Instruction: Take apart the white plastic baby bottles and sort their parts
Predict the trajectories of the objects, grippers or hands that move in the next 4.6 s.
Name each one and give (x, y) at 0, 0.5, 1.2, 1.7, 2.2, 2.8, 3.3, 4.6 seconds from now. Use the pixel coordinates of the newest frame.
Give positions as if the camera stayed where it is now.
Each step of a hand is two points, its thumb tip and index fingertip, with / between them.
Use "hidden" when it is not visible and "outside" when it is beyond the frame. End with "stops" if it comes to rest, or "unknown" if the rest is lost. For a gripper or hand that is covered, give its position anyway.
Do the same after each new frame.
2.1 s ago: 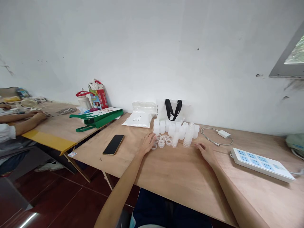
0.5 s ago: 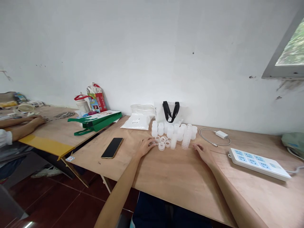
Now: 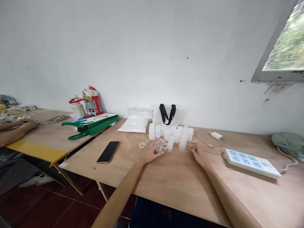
pair of white baby bottles: (190, 134) (190, 134) (190, 134) (190, 134) (190, 134) (190, 134) (190, 134) (168, 157)
left hand: (162, 151)/(163, 144) (156, 148)/(159, 145) (165, 149)/(169, 145) (165, 149)/(166, 145) (160, 143)/(163, 142) (159, 148)/(162, 146) (159, 148)/(162, 146) (157, 143)/(159, 142)
right hand: (192, 149)/(190, 145) (191, 153)/(188, 153) (190, 151)/(187, 149) (190, 151)/(186, 149) (190, 151)/(187, 149) (194, 145)/(192, 135) (191, 136)/(187, 133) (170, 162)/(167, 157)

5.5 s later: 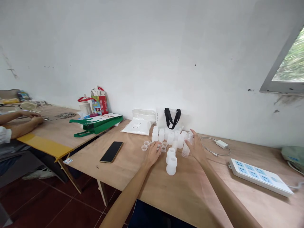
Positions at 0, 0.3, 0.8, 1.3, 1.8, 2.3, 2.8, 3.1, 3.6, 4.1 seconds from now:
pair of white baby bottles: (171, 161) (171, 161) (171, 161) (171, 162) (173, 162) (178, 163) (182, 164) stops
clear dome cap: (190, 136) (195, 135) (185, 157) (192, 159) (189, 173) stops
clear dome cap: hidden hidden hidden (185, 162) (184, 162) (191, 163) stops
left hand: (160, 147)/(163, 145) (160, 147)/(163, 145) (160, 146)/(163, 145) (173, 165)/(167, 146) (181, 180)/(171, 147) (186, 181)/(176, 149) (189, 186)/(178, 150) (169, 148)/(168, 144) (178, 147)/(176, 138) (177, 143)/(174, 138)
right hand: (187, 139)/(191, 130) (192, 138)/(199, 129) (183, 163)/(185, 153) (190, 162)/(192, 154) (187, 169)/(183, 159) (191, 168)/(188, 168) (197, 163)/(191, 162) (206, 156)/(199, 155) (207, 153)/(200, 153) (208, 153)/(201, 153)

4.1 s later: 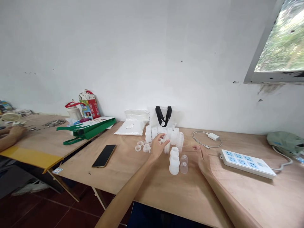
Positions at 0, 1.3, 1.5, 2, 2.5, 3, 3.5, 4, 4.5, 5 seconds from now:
clear silicone nipple: (164, 139) (163, 166) (163, 168) stops
white screw ring: hidden hidden hidden (152, 151) (154, 153) (156, 155) (156, 159) (156, 159) (156, 164) (155, 165)
left hand: (168, 141)/(166, 136) (166, 166)/(164, 163) (154, 149)/(155, 149) (150, 152)/(153, 150) (155, 152)/(157, 149) (157, 152)/(156, 153) (158, 153)/(157, 155) (157, 151)/(157, 154) (158, 155)/(159, 156) (160, 159)/(160, 157)
right hand: (199, 147)/(193, 148) (199, 148)/(193, 148) (198, 147)/(193, 148) (192, 150)/(190, 149) (192, 150)/(190, 148) (191, 151)/(190, 150) (190, 153)/(188, 153) (189, 155)/(186, 156) stops

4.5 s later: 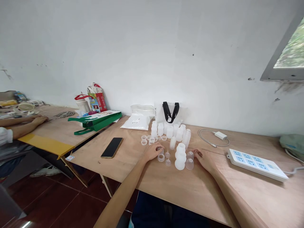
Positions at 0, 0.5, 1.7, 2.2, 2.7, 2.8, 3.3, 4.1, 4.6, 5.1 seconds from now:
left hand: (163, 149)/(165, 150) (166, 154)/(165, 151) (156, 142)/(161, 142) (156, 144)/(159, 137) (156, 147)/(160, 138) (156, 147)/(162, 141) (157, 148)/(162, 149) (158, 143)/(162, 141) (158, 143)/(162, 146) (158, 143)/(162, 143)

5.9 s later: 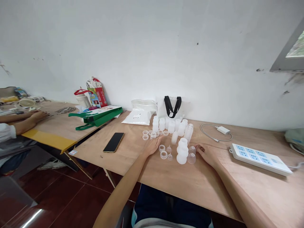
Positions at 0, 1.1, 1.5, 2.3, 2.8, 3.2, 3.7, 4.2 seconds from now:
left hand: (160, 138)/(164, 135) (160, 140)/(162, 134) (160, 141)/(163, 136) (159, 138)/(161, 134) (160, 139)/(162, 135) (160, 140)/(162, 136) (159, 142)/(163, 142) (159, 142)/(163, 142)

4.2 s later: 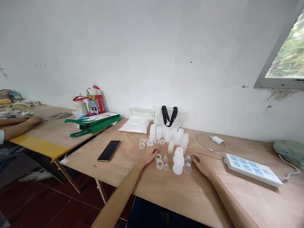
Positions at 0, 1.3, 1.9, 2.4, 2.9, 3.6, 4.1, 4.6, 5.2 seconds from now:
white screw ring: (160, 165) (160, 165) (159, 166) (160, 165) (162, 157) (165, 163) (166, 164) (164, 165) (162, 167)
left hand: (156, 151)/(160, 151) (156, 147)/(160, 146) (159, 171)/(162, 171) (161, 168)/(163, 157) (162, 159)/(164, 151) (165, 158)/(169, 163) (166, 161)/(170, 160) (166, 163)/(169, 167) (165, 166)/(168, 168)
right hand: (192, 157)/(190, 160) (193, 154)/(190, 154) (170, 178)/(162, 171) (165, 176)/(164, 166) (165, 176)/(164, 167) (171, 171)/(168, 166) (167, 172)/(162, 162) (166, 177)/(160, 168) (166, 170)/(165, 165)

